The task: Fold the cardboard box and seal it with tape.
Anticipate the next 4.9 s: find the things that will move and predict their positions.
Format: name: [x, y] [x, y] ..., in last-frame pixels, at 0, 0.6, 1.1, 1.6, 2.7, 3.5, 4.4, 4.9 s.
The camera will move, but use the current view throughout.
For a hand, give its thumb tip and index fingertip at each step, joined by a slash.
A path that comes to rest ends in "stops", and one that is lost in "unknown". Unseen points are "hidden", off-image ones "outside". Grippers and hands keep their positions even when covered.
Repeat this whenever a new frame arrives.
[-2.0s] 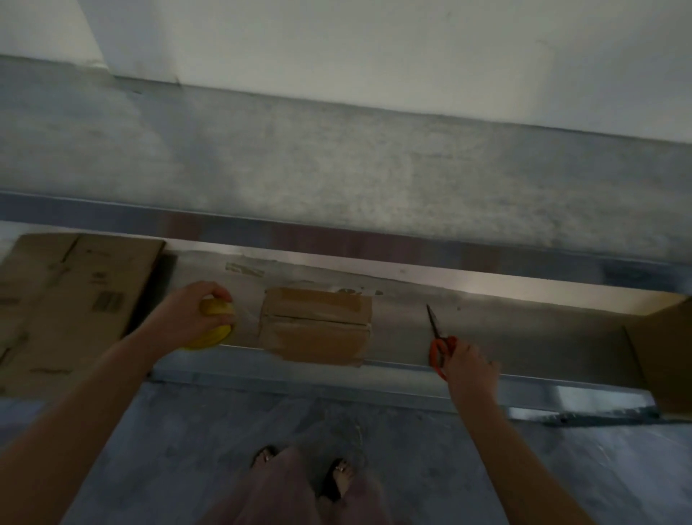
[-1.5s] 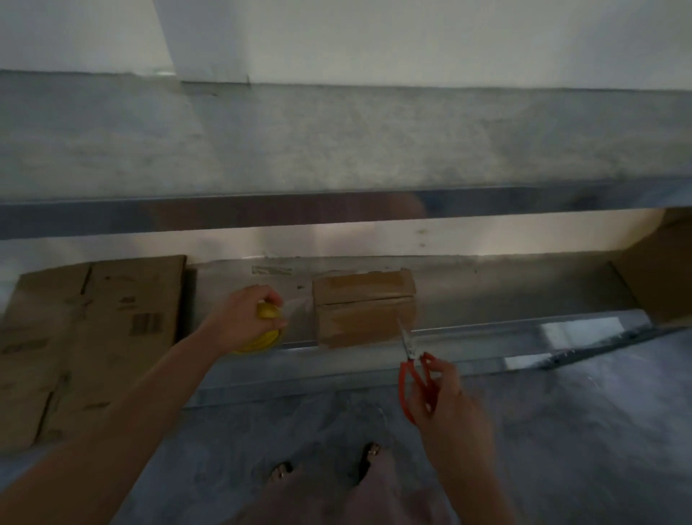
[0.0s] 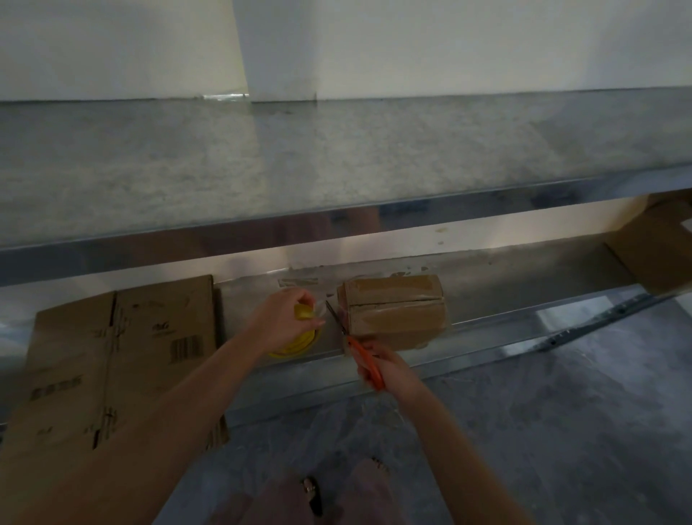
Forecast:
small brown cardboard box: [394, 310] [394, 310] [394, 310] [394, 310] [394, 310] [394, 310] [406, 287] [414, 300]
yellow roll of tape: [293, 330] [290, 310] [273, 336] [275, 328] [291, 328] [282, 335] stops
red-handled scissors: [355, 344] [355, 320] [332, 339] [336, 329] [372, 324] [377, 334] [383, 346] [421, 372]
left hand: [325, 320]/[314, 306] [319, 296]/[309, 284] [304, 317]/[295, 310] [305, 308]/[294, 296] [307, 326]/[309, 325] [309, 352]/[311, 353] [402, 310]/[379, 269] [411, 307]/[401, 268]
right hand: [356, 357]/[353, 353] [357, 332]/[354, 328] [331, 340]/[335, 347] [333, 328]/[339, 336] [373, 326]/[373, 333] [376, 332]/[380, 338] [380, 342]/[383, 333] [423, 381]/[430, 363]

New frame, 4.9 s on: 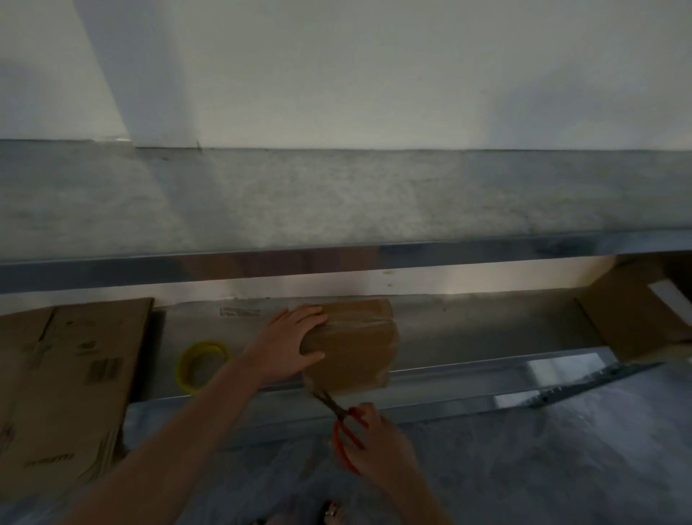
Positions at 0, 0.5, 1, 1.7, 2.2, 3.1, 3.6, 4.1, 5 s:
small brown cardboard box: [348, 342] [349, 343] [346, 343] [347, 343] [351, 343] [317, 315] [320, 320] [316, 316] [317, 323]
red-handled scissors: [343, 421] [440, 346] [419, 330] stops
left hand: [328, 351]/[328, 309] [332, 356]/[325, 312] [321, 353]/[291, 322] [322, 347]/[300, 313] [334, 365]/[324, 307] [308, 356]/[293, 315] [314, 355]/[302, 318] [301, 352]/[284, 304] [178, 398]/[194, 384]
right hand: [333, 432]/[350, 413] [438, 350]/[453, 341] [418, 331]/[417, 319] [377, 334]/[387, 311] [368, 342]/[401, 335] [315, 358]/[333, 309] [332, 359]/[342, 314] [321, 351]/[340, 305] [237, 392]/[235, 392]

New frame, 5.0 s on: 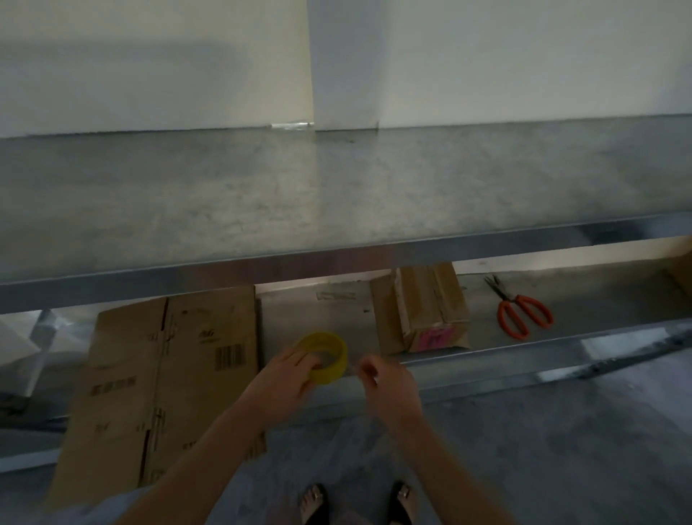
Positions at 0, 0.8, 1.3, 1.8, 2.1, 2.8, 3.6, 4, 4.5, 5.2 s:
yellow roll of tape: [320, 357] [408, 334] [385, 357] [377, 340] [372, 340] [375, 349] [359, 337] [367, 342] [366, 350] [374, 357]
left hand: [317, 380]/[322, 367] [437, 343]/[432, 315] [416, 355]/[403, 331] [413, 336]/[400, 314] [401, 340]/[396, 317] [406, 338]/[401, 297] [380, 336]/[377, 320] [398, 345]/[391, 324] [394, 345]/[390, 327] [410, 352]/[394, 333]
right hand: [362, 373]/[360, 373] [502, 320]/[510, 328] [491, 319]/[503, 322] [485, 320]/[491, 321] [474, 320]/[479, 321] [478, 313]/[474, 301] [449, 313]/[453, 283] [451, 315]/[451, 285] [455, 323]/[451, 287] [518, 314]/[531, 307]

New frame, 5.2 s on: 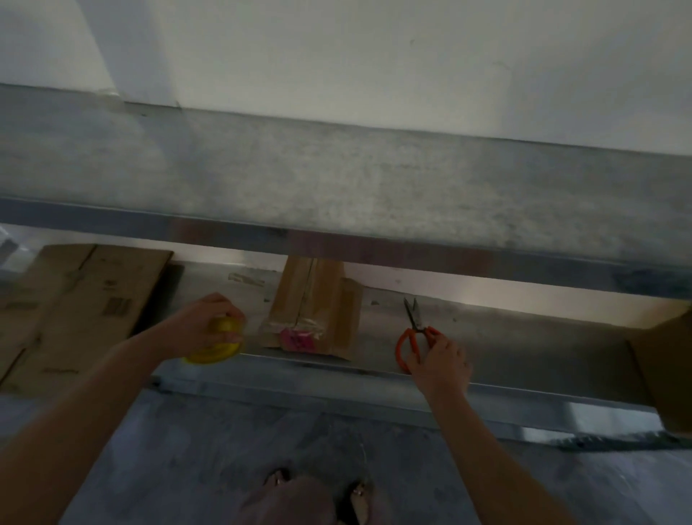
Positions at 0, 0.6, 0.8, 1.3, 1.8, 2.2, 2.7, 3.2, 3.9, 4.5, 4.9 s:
yellow roll of tape: [215, 339] [204, 330] [205, 326] [204, 325] [204, 323] [203, 323] [208, 312] [204, 313] [203, 327] [200, 324] [190, 327]
red-handled scissors: [417, 336] [400, 367] [307, 392] [227, 399] [238, 376] [240, 375] [236, 371] [264, 381] [396, 349] [401, 345] [401, 345]
left hand: [240, 342]/[245, 322] [235, 328]/[237, 318] [234, 321]/[240, 316] [233, 307]/[237, 309] [233, 305]/[238, 306] [234, 309]/[235, 313] [231, 302]/[234, 304] [226, 303]/[229, 307] [229, 310]/[229, 313] [226, 307]/[229, 309] [220, 310]/[221, 314]
right hand: [413, 343]/[437, 341] [396, 391]/[416, 380] [291, 404]/[320, 401] [212, 387]/[228, 399] [240, 391]/[229, 389] [243, 396]/[231, 386] [223, 374]/[242, 390] [247, 379]/[284, 376] [385, 357]/[412, 352] [338, 361]/[366, 338] [237, 312]/[263, 298]

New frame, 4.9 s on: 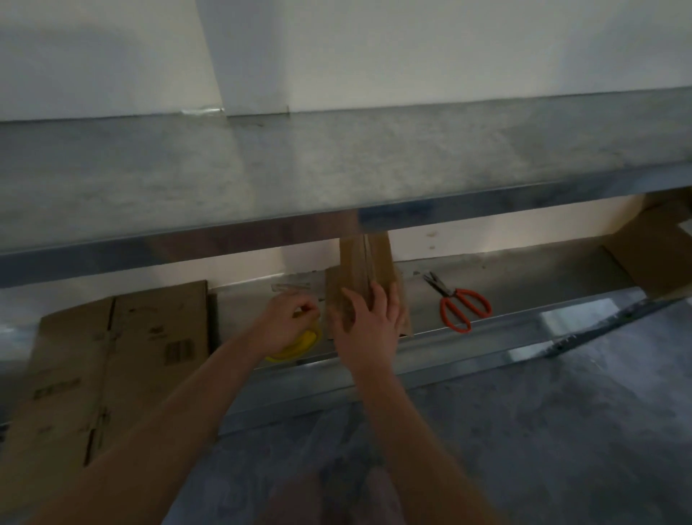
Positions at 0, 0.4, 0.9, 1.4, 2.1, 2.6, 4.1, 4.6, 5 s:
small brown cardboard box: [368, 284] [367, 287] [368, 287] [368, 284] [369, 288] [369, 288] [381, 285] stops
yellow roll of tape: [293, 338] [307, 333] [300, 330] [270, 324] [278, 336] [271, 330] [270, 324] stops
left hand: [315, 312]/[319, 316] [326, 317]/[328, 320] [314, 318]/[317, 321] [284, 317]/[287, 318] [280, 350]/[291, 329] [295, 349]/[288, 328] [375, 320]/[356, 283] [385, 310]/[371, 292] [379, 322]/[375, 290]
right hand: [334, 309]/[346, 290] [342, 309]/[349, 295] [351, 302]/[354, 291] [346, 309]/[356, 292] [302, 336]/[302, 333] [308, 353]/[307, 358] [403, 313]/[406, 283] [400, 304]/[403, 277] [411, 318]/[405, 279]

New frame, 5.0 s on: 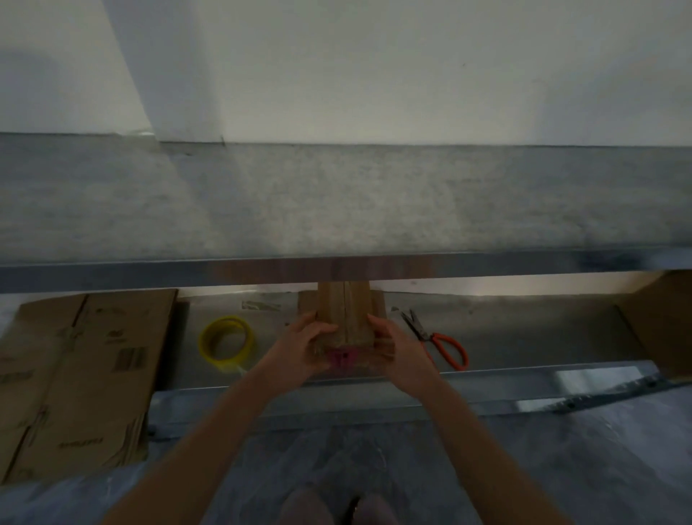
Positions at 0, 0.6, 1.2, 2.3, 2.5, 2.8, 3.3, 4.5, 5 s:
small brown cardboard box: [343, 323] [345, 324] [360, 327] [358, 347] [352, 354] [343, 341] [359, 320] [352, 327] [352, 327]
yellow roll of tape: [227, 343] [227, 343] [227, 343] [227, 343] [227, 343] [227, 343] [227, 343] [224, 342] [208, 355]
left hand: [331, 361]/[334, 325] [330, 356]/[334, 313] [356, 361]/[333, 298] [334, 392]/[314, 323] [348, 419]/[308, 348] [342, 382]/[311, 343] [344, 361]/[338, 316] [208, 376]/[222, 362] [199, 371]/[219, 361]
right hand: [369, 361]/[370, 318] [364, 353]/[365, 315] [371, 368]/[407, 334] [372, 344]/[416, 331] [364, 360]/[398, 328] [359, 349]/[385, 325] [366, 359]/[381, 316] [253, 389]/[259, 377] [250, 388]/[256, 380]

